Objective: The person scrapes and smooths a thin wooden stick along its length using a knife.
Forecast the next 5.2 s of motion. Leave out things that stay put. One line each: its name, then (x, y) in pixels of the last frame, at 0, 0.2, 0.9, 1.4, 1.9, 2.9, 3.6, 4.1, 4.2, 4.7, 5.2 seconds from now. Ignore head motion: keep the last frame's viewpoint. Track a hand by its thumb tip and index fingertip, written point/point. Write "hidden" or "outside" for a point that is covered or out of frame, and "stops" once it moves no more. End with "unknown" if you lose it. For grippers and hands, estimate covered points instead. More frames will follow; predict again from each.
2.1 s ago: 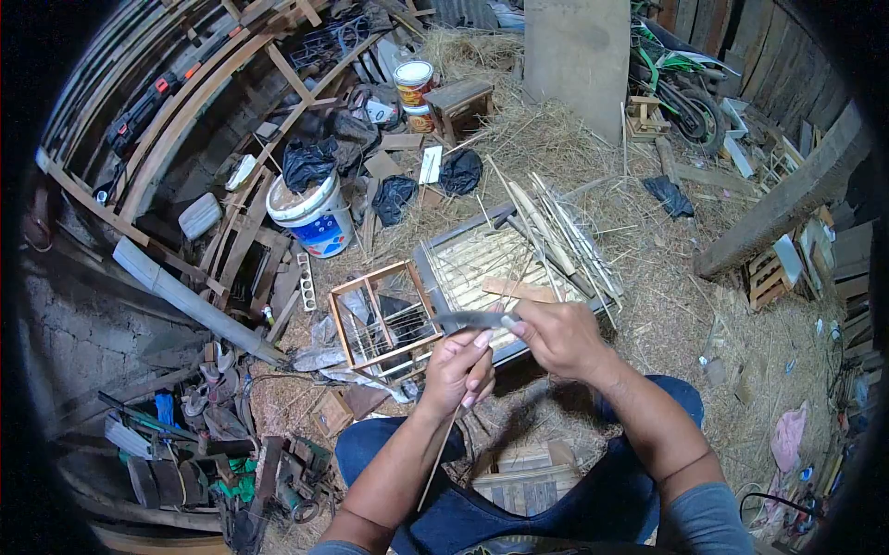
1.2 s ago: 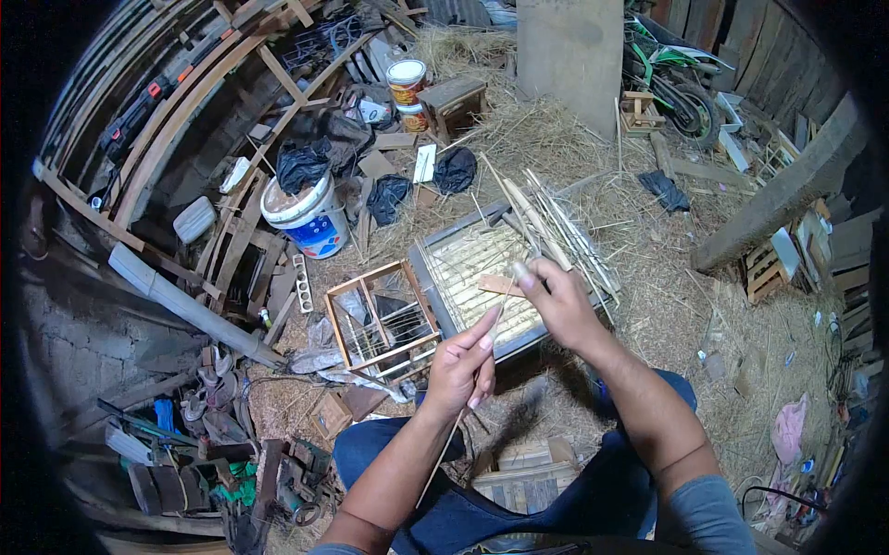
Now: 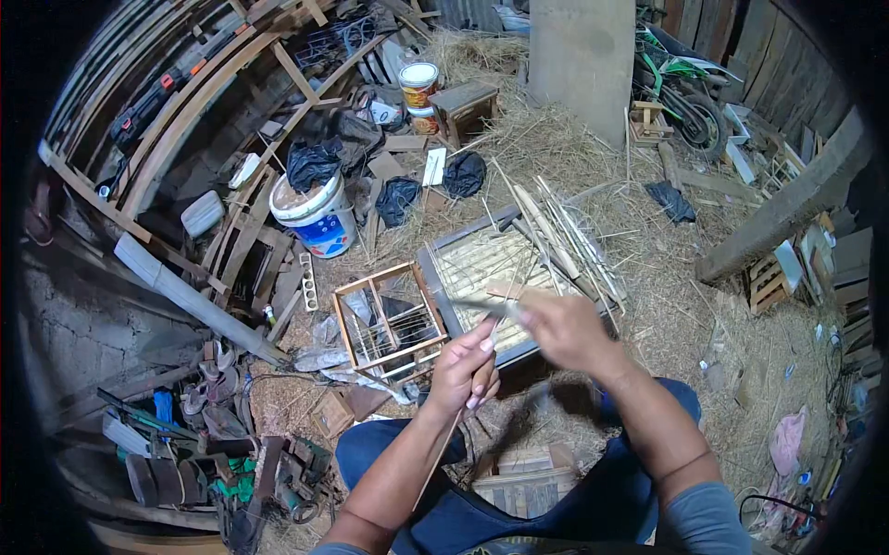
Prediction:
knife with curved steel blade: (499, 307) (511, 278) (527, 263) (536, 267) (493, 321) (523, 270) (503, 301) (484, 334) (501, 299) (542, 257) (476, 333)
thin wooden stick: (471, 375) (472, 372) (473, 374) (492, 371) (478, 372) (465, 374) (474, 372) (471, 373) (473, 373) (486, 384) (473, 369)
left hand: (487, 341)/(504, 315) (488, 344)/(506, 315) (481, 348)/(498, 316) (502, 346)/(515, 324) (491, 335)/(506, 307) (476, 338)/(487, 309) (484, 340)/(495, 317) (484, 342)/(498, 318) (483, 345)/(500, 321) (504, 350)/(519, 330) (482, 340)/(494, 317)
right hand: (519, 313)/(524, 311) (529, 294)/(537, 300) (544, 278)/(549, 282) (519, 295)/(526, 305) (517, 325)/(524, 319) (544, 282)/(553, 289) (522, 310)/(530, 309) (511, 329)/(525, 328) (523, 306)/(533, 308) (526, 285)/(531, 296) (505, 330)/(515, 326)

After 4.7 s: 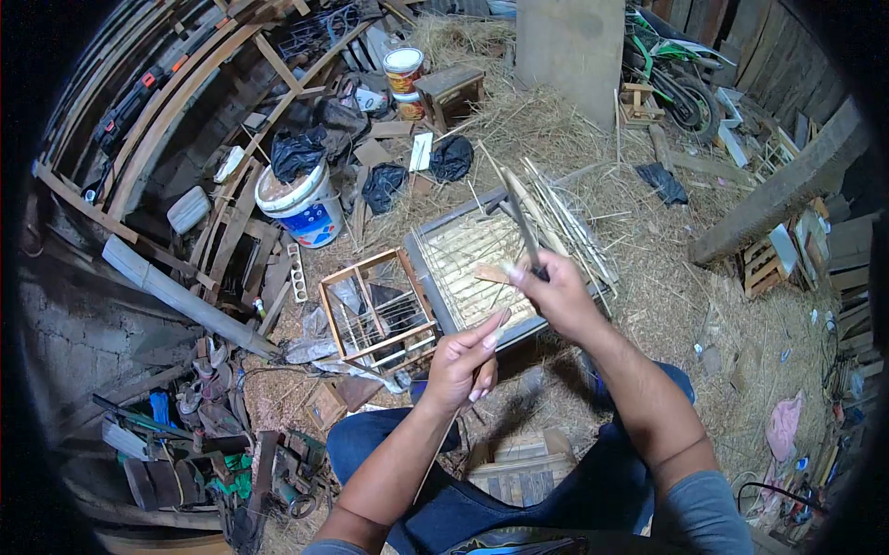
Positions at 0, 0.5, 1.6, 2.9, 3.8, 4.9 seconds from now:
knife with curved steel blade: (528, 239) (460, 319) (466, 316) (481, 295) (480, 301) (500, 264)
thin wooden stick: (472, 372) (459, 357) (456, 357) (453, 355) (459, 354) (445, 364)
left hand: (490, 336)/(506, 315) (467, 326)/(479, 302) (469, 327)/(485, 310) (463, 323)/(476, 308) (474, 331)/(481, 310) (453, 329)/(471, 303)
right hand: (511, 268)/(517, 279) (490, 315)/(501, 311) (492, 321)/(509, 316) (504, 297)/(518, 300) (495, 300)/(498, 296) (519, 272)/(532, 282)

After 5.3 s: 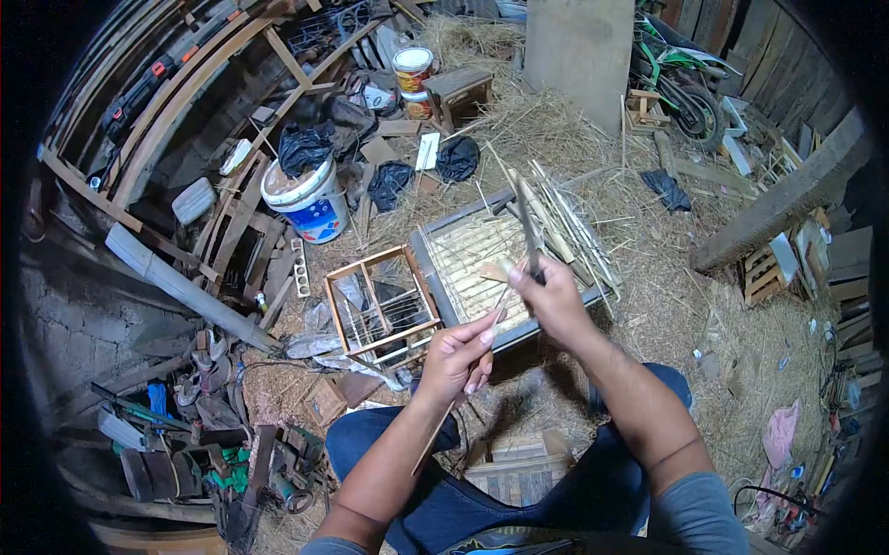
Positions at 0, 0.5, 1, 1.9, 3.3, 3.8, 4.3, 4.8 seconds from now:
knife with curved steel blade: (531, 240) (476, 309) (506, 265) (483, 290) (524, 249) (480, 305) (489, 304) (480, 311)
thin wooden stick: (481, 344) (470, 343) (459, 345) (467, 344) (496, 316) (475, 334) (479, 330) (479, 328)
left hand: (487, 333)/(500, 316) (477, 322)/(494, 316) (463, 321)/(478, 305) (483, 324)/(484, 306) (486, 325)/(503, 340) (470, 318)/(484, 335) (481, 325)/(490, 345) (483, 324)/(487, 338)
right hand: (506, 274)/(513, 285) (500, 313)/(515, 313) (521, 281)/(535, 289) (503, 288)/(514, 289) (505, 281)/(512, 292) (500, 311)/(511, 310) (507, 306)/(524, 302) (505, 312)/(521, 311)

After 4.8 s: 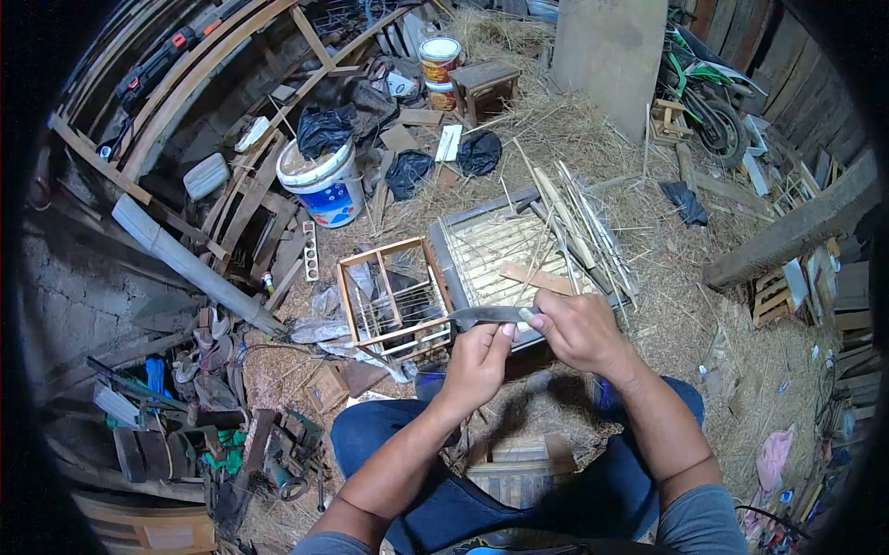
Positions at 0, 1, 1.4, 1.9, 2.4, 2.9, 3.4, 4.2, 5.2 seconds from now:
knife with curved steel blade: (508, 314) (518, 300) (506, 305) (529, 282) (533, 260) (507, 276) (497, 315) (512, 295) (526, 283)
thin wooden stick: (504, 330) (503, 328) (501, 325) (498, 326) (503, 329) (513, 317) (502, 329) (501, 332) (501, 348)
left hand: (509, 327)/(511, 341) (506, 330)/(503, 340) (505, 323)/(501, 330) (499, 329)/(498, 344) (504, 334)/(502, 342) (514, 324)/(527, 319) (505, 326)/(516, 329) (506, 331)/(511, 321) (510, 331)/(526, 330)
right hand: (534, 317)/(549, 317) (535, 304)/(547, 305) (529, 308)/(542, 308) (546, 287)/(556, 291) (552, 275)/(560, 282) (534, 293)/(522, 289) (529, 322)/(538, 317) (537, 299)/(548, 296) (544, 291)/(550, 296)

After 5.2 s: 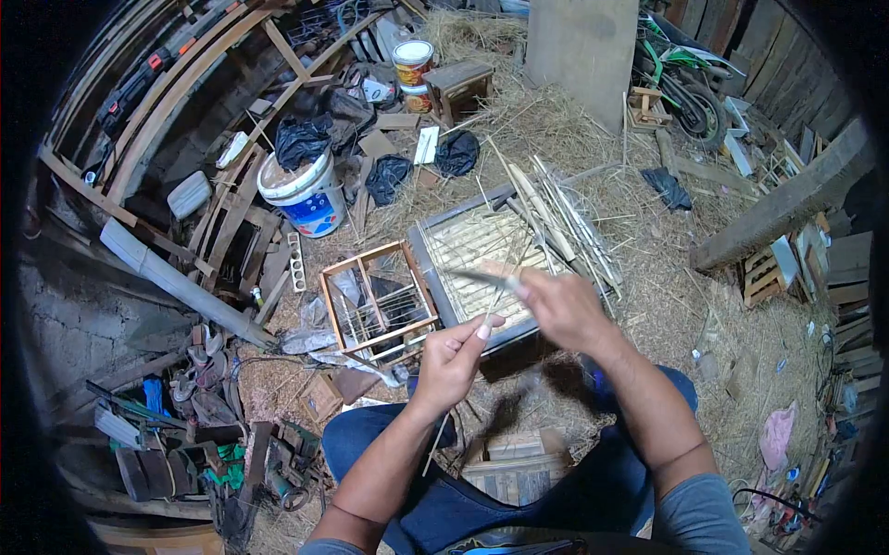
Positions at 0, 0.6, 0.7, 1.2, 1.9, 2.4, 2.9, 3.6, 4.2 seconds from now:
knife with curved steel blade: (497, 280) (511, 296) (508, 314) (504, 297) (494, 300) (521, 258) (520, 283) (498, 309) (512, 287)
thin wooden stick: (476, 347) (492, 351) (498, 376) (511, 333) (501, 323) (501, 305) (503, 313) (506, 325) (503, 321)
left hand: (484, 329)/(501, 327) (501, 342)/(516, 345) (508, 343)/(521, 353) (509, 313)/(523, 328) (495, 303)/(506, 314) (496, 292)/(508, 317) (498, 303)/(505, 327) (501, 312)/(507, 334) (504, 318)/(507, 340)
right hand: (516, 287)/(523, 292) (535, 306)/(547, 311) (534, 321)/(548, 324) (531, 302)/(544, 299) (521, 301)/(535, 293) (540, 260)/(557, 268) (538, 280)/(556, 284) (522, 306)/(539, 302) (526, 294)/(545, 296)

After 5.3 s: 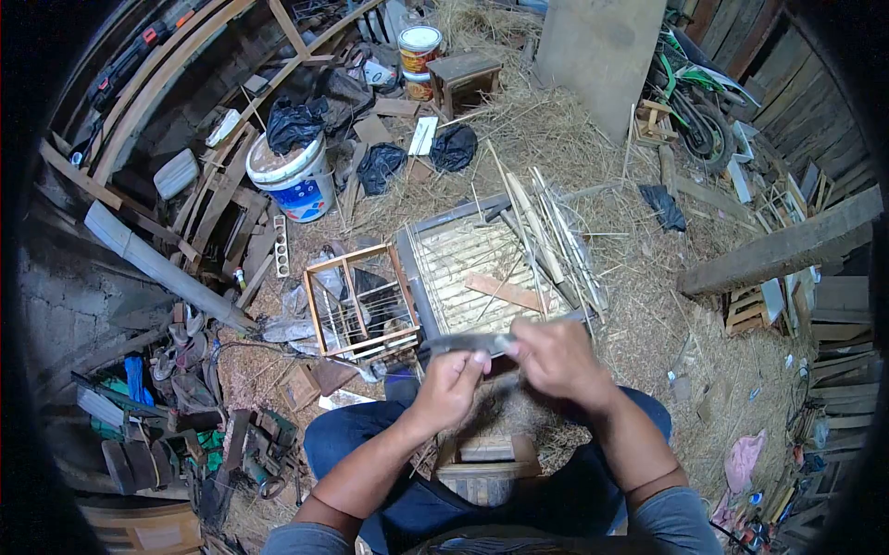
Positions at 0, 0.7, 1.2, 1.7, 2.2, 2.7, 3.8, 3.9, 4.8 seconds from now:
knife with curved steel blade: (483, 343) (469, 346) (477, 341) (486, 328) (498, 301) (549, 251) (468, 328) (473, 329) (470, 337)
thin wooden stick: (483, 361) (479, 364) (476, 361) (474, 358) (475, 358) (491, 355) (463, 359) stops
left hand: (481, 354)/(481, 373) (481, 354)/(488, 354) (480, 353)/(482, 357) (476, 353)/(482, 356) (478, 355)/(481, 363) (494, 353)/(509, 356) (462, 343)/(481, 344) (463, 345)/(482, 346) (468, 346)/(483, 319)
right hand: (507, 340)/(521, 340) (495, 352)/(512, 348) (502, 342)/(516, 338) (508, 327)/(524, 333) (514, 318)/(525, 321) (524, 284)/(526, 297) (491, 333)/(507, 334) (493, 334)/(510, 337) (493, 342)/(505, 340)

